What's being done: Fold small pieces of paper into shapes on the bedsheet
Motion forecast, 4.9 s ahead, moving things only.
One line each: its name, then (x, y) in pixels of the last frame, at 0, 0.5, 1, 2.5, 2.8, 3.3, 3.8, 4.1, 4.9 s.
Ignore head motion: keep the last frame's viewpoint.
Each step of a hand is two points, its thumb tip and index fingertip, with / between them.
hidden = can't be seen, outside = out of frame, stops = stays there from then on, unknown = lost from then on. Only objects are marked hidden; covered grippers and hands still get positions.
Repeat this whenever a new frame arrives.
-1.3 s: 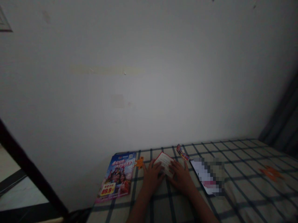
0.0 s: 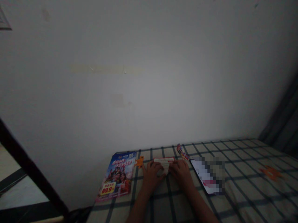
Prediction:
right hand: (172, 169)/(170, 166) (172, 173)/(165, 168) (172, 176)/(164, 171) (172, 180)/(165, 176) stops

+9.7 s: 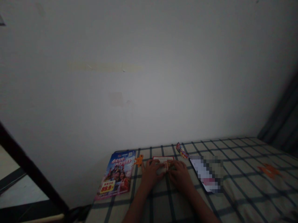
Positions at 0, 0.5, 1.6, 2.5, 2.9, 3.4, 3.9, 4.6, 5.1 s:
right hand: (170, 173)/(167, 173) (176, 167)/(173, 165) (178, 164)/(175, 159) (172, 168)/(173, 165) (171, 173)/(174, 165) (169, 175)/(173, 164) (172, 173)/(170, 173) (178, 167)/(175, 164) (178, 166)/(177, 161)

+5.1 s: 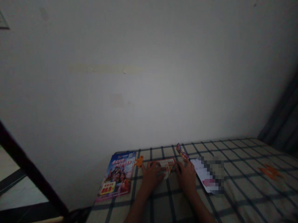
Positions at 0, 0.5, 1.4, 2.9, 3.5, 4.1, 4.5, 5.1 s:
right hand: (178, 167)/(177, 162) (174, 169)/(174, 166) (170, 178)/(174, 166) (179, 168)/(175, 164) (173, 173)/(168, 168) (172, 174)/(167, 167) (170, 176)/(167, 168) (170, 174)/(168, 170)

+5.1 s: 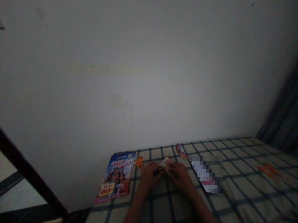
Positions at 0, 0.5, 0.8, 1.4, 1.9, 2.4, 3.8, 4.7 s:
white printed paper with red border: (165, 164) (165, 166) (165, 166) (162, 164) (166, 171) stops

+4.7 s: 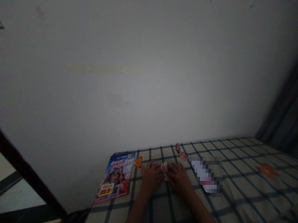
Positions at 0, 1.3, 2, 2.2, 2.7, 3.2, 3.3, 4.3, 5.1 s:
right hand: (171, 178)/(164, 171) (169, 164)/(166, 163) (169, 165)/(166, 161) (169, 165)/(166, 161) (168, 162)/(167, 161) (168, 162)/(167, 161) (167, 161)/(167, 161) (172, 169)/(166, 162) (175, 177)/(168, 164)

